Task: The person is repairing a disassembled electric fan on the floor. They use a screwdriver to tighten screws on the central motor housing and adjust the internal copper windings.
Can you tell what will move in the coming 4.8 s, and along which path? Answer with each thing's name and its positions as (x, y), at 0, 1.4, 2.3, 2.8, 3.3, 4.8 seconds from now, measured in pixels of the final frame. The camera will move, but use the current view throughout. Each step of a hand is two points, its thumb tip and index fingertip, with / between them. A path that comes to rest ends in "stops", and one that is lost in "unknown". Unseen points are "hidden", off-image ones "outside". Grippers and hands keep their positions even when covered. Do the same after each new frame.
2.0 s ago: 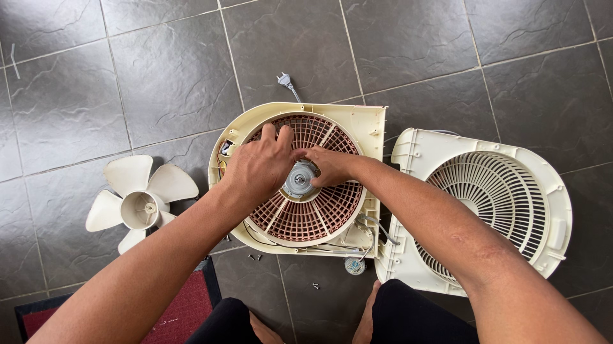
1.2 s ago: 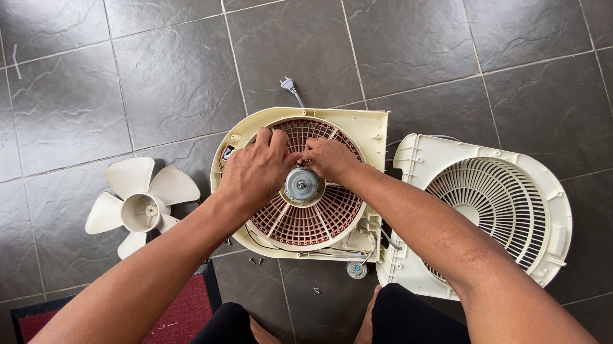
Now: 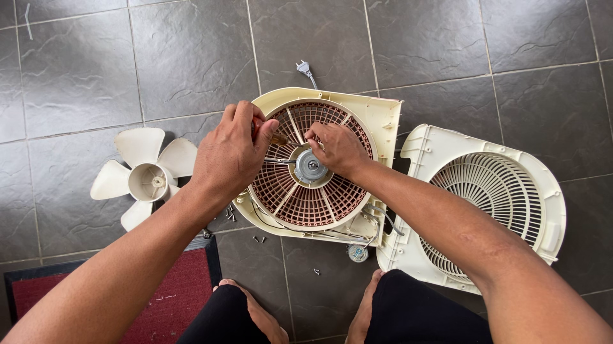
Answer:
screwdriver with amber and red handle: (272, 135) (274, 152) (274, 151) (271, 149) (274, 143) (335, 148)
small silver screw: (320, 144) (311, 258) (287, 251) (277, 245) (267, 240) (267, 240)
left hand: (274, 122)/(256, 126) (273, 135)/(258, 134) (273, 134)/(258, 131) (273, 132)/(257, 130) (285, 156)/(276, 131) (339, 160)/(336, 134)
right hand: (310, 142)/(314, 140) (303, 254)/(308, 250) (278, 246)/(283, 245) (278, 237)/(284, 236) (345, 193)/(348, 187) (324, 156)/(333, 155)

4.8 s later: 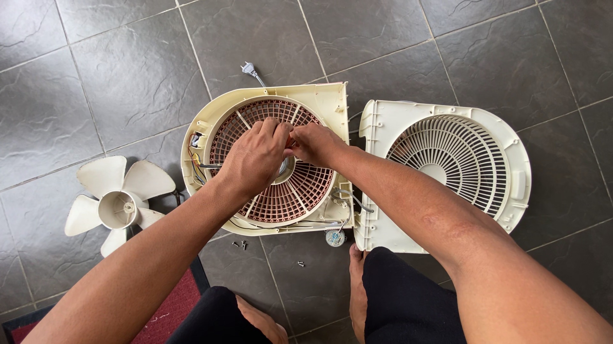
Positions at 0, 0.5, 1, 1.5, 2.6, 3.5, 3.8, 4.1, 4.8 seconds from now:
left hand: (292, 155)/(285, 131) (286, 154)/(286, 131) (297, 158)/(278, 140) (301, 170)/(286, 142) (301, 145)/(276, 133) (293, 165)/(293, 149) (294, 165)/(288, 147) (298, 166)/(291, 141) (289, 169)/(289, 134)
right hand: (285, 153)/(294, 150) (284, 153)/(293, 150) (293, 162)/(294, 142) (292, 180)/(300, 158) (292, 182)/(293, 146) (292, 185)/(301, 166) (292, 183)/(301, 164) (289, 175)/(293, 162) (288, 179)/(289, 157)

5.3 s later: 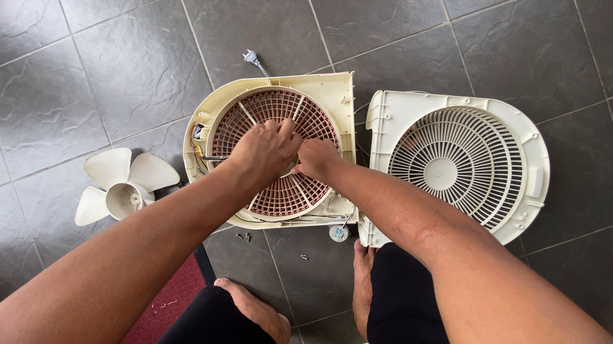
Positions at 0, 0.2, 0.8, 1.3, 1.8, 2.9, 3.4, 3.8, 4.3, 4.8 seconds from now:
left hand: (282, 160)/(283, 140) (282, 159)/(281, 135) (291, 161)/(289, 135) (306, 138)/(283, 135) (288, 155)/(292, 122) (290, 143)/(285, 127) (308, 159)/(290, 119) (293, 155)/(297, 125) (290, 156)/(292, 131) (306, 132)/(275, 126)
right hand: (290, 176)/(302, 156) (284, 166)/(294, 156) (289, 170)/(293, 157) (282, 168)/(288, 153) (285, 165)/(290, 159) (285, 167)/(295, 155) (286, 168)/(293, 150) (285, 160)/(291, 157) (287, 162)/(293, 156) (292, 176)/(303, 157)

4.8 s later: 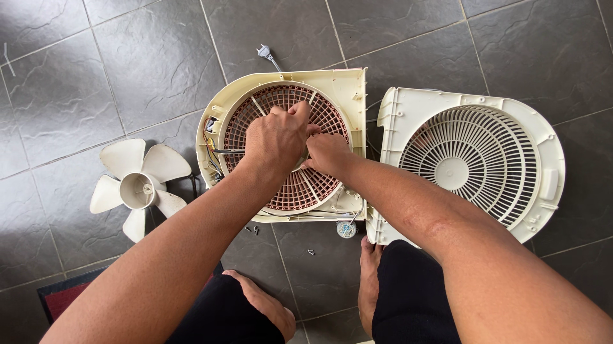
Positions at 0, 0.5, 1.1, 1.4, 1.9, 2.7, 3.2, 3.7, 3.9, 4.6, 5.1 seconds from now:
screwdriver with amber and red handle: hidden hidden (305, 122) hidden hidden (306, 134) (310, 132) (308, 130) (302, 128) (310, 135) (306, 126)
left hand: (320, 128)/(289, 120) (298, 161)/(295, 115) (319, 132)/(279, 151) (318, 137)/(300, 116) (322, 137)/(287, 128) (304, 144)/(293, 116) (314, 141)/(292, 113) (311, 144)/(289, 118) (316, 136)/(283, 123) (309, 149)/(292, 114) (313, 145)/(288, 121)
right hand: (302, 171)/(314, 153) (300, 168)/(311, 151) (300, 149)/(300, 134) (301, 141)/(303, 131) (308, 140)/(304, 126) (301, 142)/(298, 121) (303, 139)/(300, 127) (300, 144)/(296, 126) (302, 145)/(298, 128) (302, 144)/(302, 133) (303, 146)/(300, 127)

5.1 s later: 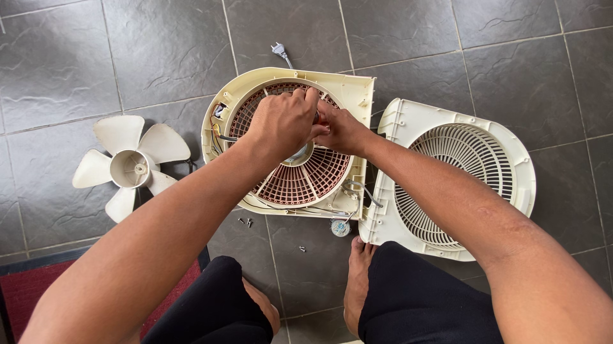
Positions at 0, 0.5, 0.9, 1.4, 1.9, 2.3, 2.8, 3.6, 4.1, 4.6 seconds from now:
left hand: (324, 135)/(302, 110) (326, 131)/(299, 115) (320, 132)/(295, 114) (330, 129)/(327, 94) (321, 132)/(314, 107) (318, 132)/(308, 104) (324, 127)/(306, 106) (318, 126)/(299, 106) (310, 125)/(292, 110) (306, 126)/(294, 105)
right hand: (310, 137)/(309, 119) (312, 133)/(308, 111) (311, 134)/(310, 119) (310, 135)/(310, 119) (310, 134)/(308, 118) (306, 134)/(305, 118) (310, 132)/(308, 119) (305, 131)/(305, 114) (312, 138)/(314, 129) (311, 134)/(312, 131)

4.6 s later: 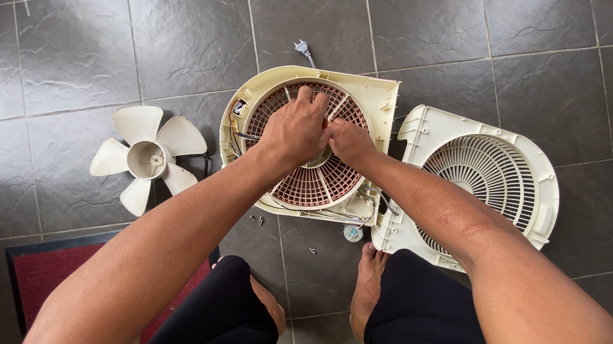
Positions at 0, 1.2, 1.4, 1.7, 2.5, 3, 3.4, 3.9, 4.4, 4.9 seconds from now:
screwdriver with amber and red handle: (326, 125) (209, 165) (222, 168) (219, 184) (200, 186) (200, 183) (195, 180) (194, 175) (207, 176) (207, 178)
small silver screw: hidden (250, 193) (275, 170) (261, 195) (246, 229) (245, 226) (232, 235) stops
left hand: (328, 131)/(317, 109) (182, 167)/(176, 147) (183, 169)/(190, 154) (183, 183)/(192, 169) (156, 180)/(170, 167) (159, 176)/(172, 164) (158, 173)/(171, 163) (159, 169)/(169, 161) (173, 172)/(184, 164) (174, 172)/(184, 164)
right hand: (328, 139)/(329, 136) (310, 135)/(307, 139) (301, 148)/(296, 150) (281, 172)/(277, 170) (268, 219)/(268, 215) (262, 220)/(264, 217) (262, 238)/(273, 233) (302, 163)/(318, 117) (301, 162)/(320, 123) (300, 161)/(318, 125)

